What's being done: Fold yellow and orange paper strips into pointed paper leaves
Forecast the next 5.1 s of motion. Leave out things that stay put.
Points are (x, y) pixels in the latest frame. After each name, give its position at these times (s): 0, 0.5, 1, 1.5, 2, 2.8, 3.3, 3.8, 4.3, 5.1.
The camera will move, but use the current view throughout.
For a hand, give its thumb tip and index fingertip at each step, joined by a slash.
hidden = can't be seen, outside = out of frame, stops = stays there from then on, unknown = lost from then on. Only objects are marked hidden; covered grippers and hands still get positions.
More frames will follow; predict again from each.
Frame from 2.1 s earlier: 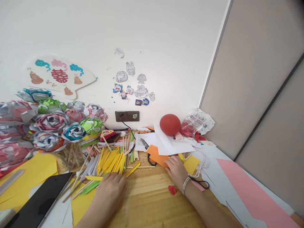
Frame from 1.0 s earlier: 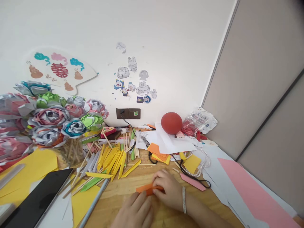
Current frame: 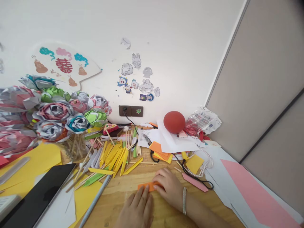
orange paper strip: (149, 187) (149, 187) (149, 187) (150, 185) (151, 185) (153, 183) (151, 188) (145, 193) (148, 187) (148, 186)
left hand: (152, 209)/(152, 196) (151, 208)/(152, 196) (151, 209)/(153, 196) (148, 210)/(152, 196) (141, 219)/(151, 200) (146, 202)/(153, 191) (146, 195)/(149, 190) (147, 196)/(148, 200) (146, 200)/(148, 206) (145, 193)/(145, 197)
right hand: (155, 186)/(152, 184) (154, 186)/(152, 184) (152, 188)/(151, 184) (150, 189)/(152, 181) (162, 188)/(159, 179) (161, 186)/(159, 178) (157, 190)/(156, 182) (155, 195)/(148, 199) (153, 197)/(153, 200) (148, 197)/(152, 194)

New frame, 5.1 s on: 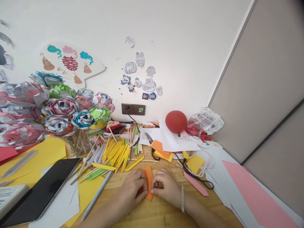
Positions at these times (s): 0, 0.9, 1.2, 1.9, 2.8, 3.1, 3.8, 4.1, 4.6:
left hand: (146, 189)/(145, 193) (147, 190)/(145, 194) (147, 190)/(145, 193) (139, 178)/(138, 179) (142, 192)/(148, 195) (142, 189)/(147, 194) (146, 192)/(148, 198) (146, 189)/(145, 195) (146, 187)/(145, 190)
right hand: (149, 193)/(152, 191) (148, 201)/(151, 189) (150, 195)/(152, 187) (148, 200)/(150, 181) (158, 176)/(159, 184) (153, 188)/(155, 194) (151, 195)/(151, 194) (150, 191)/(153, 188) (151, 188)/(153, 187)

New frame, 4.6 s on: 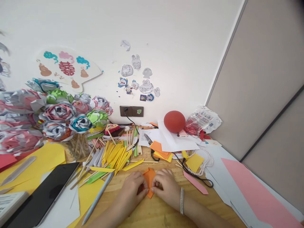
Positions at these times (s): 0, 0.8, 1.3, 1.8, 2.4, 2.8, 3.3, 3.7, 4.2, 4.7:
left hand: (146, 188)/(145, 191) (149, 189)/(146, 191) (149, 189)/(144, 188) (140, 177)/(145, 171) (142, 184)/(142, 188) (143, 182)/(138, 190) (140, 181)/(139, 187) (140, 180)/(139, 185) (139, 180)/(139, 184) (137, 188)/(141, 189)
right hand: (151, 189)/(154, 188) (149, 195)/(154, 185) (150, 196)/(155, 181) (154, 199)/(154, 183) (159, 186)/(158, 181) (156, 189)/(157, 182) (156, 184)/(157, 184) (155, 180)/(158, 181) (151, 183)/(150, 184) (154, 183)/(152, 183)

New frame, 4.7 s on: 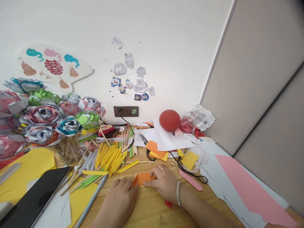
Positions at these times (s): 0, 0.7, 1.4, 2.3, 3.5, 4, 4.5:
orange paper strip: (143, 179) (142, 182) (139, 191) (144, 184) (143, 180) stops
left hand: (132, 190)/(136, 190) (135, 186)/(137, 185) (131, 187)/(135, 181) (134, 184)/(137, 185) (136, 183)/(134, 189) (135, 182)/(134, 188) (136, 184)/(135, 191)
right hand: (149, 183)/(148, 183) (148, 208)/(141, 196) (152, 190)/(149, 187) (151, 185)/(152, 183) (150, 183)/(152, 182) (151, 182)/(153, 180) (152, 182)/(153, 182)

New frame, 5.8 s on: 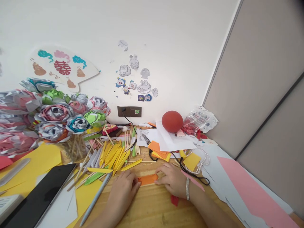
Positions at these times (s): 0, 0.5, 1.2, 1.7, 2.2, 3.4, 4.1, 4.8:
orange paper strip: (147, 180) (146, 180) (147, 186) (148, 189) (148, 189) (148, 181) (147, 177) (147, 178)
left hand: (137, 181)/(136, 185) (140, 183)/(141, 185) (140, 187)/(141, 188) (144, 186)/(141, 195) (145, 187)/(141, 198) (145, 183)/(145, 176) (143, 177)/(139, 178) (142, 178)/(140, 178)
right hand: (161, 180)/(154, 184) (154, 183)/(149, 183) (151, 186)/(151, 183) (150, 187)/(149, 188) (151, 186)/(149, 189) (152, 183)/(149, 176) (160, 171)/(153, 170) (157, 176)/(156, 182)

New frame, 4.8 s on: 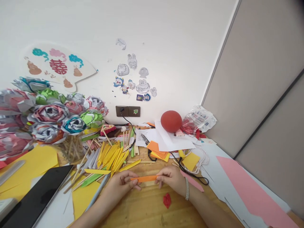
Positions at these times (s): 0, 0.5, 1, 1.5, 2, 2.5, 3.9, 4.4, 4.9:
orange paper strip: (145, 179) (145, 181) (144, 183) (128, 170) (111, 158) stops
orange paper strip: (157, 149) (157, 149) (157, 149) (157, 149) (157, 151) (158, 152) (145, 180) (148, 181) (148, 180)
left hand: (141, 179)/(138, 179) (141, 180)/(139, 182) (140, 184)/(139, 191) (120, 169)/(125, 161) (129, 182)/(137, 175) (132, 182)/(136, 182) (145, 208)/(150, 192) (147, 214)/(150, 185) (148, 210)/(151, 183)
right hand: (155, 177)/(155, 183) (154, 179)/(152, 181) (153, 182)/(152, 185) (158, 171)/(154, 159) (166, 166)/(161, 158) (167, 160)/(163, 159) (152, 183)/(148, 182) (153, 182)/(152, 177) (155, 182)/(154, 180)

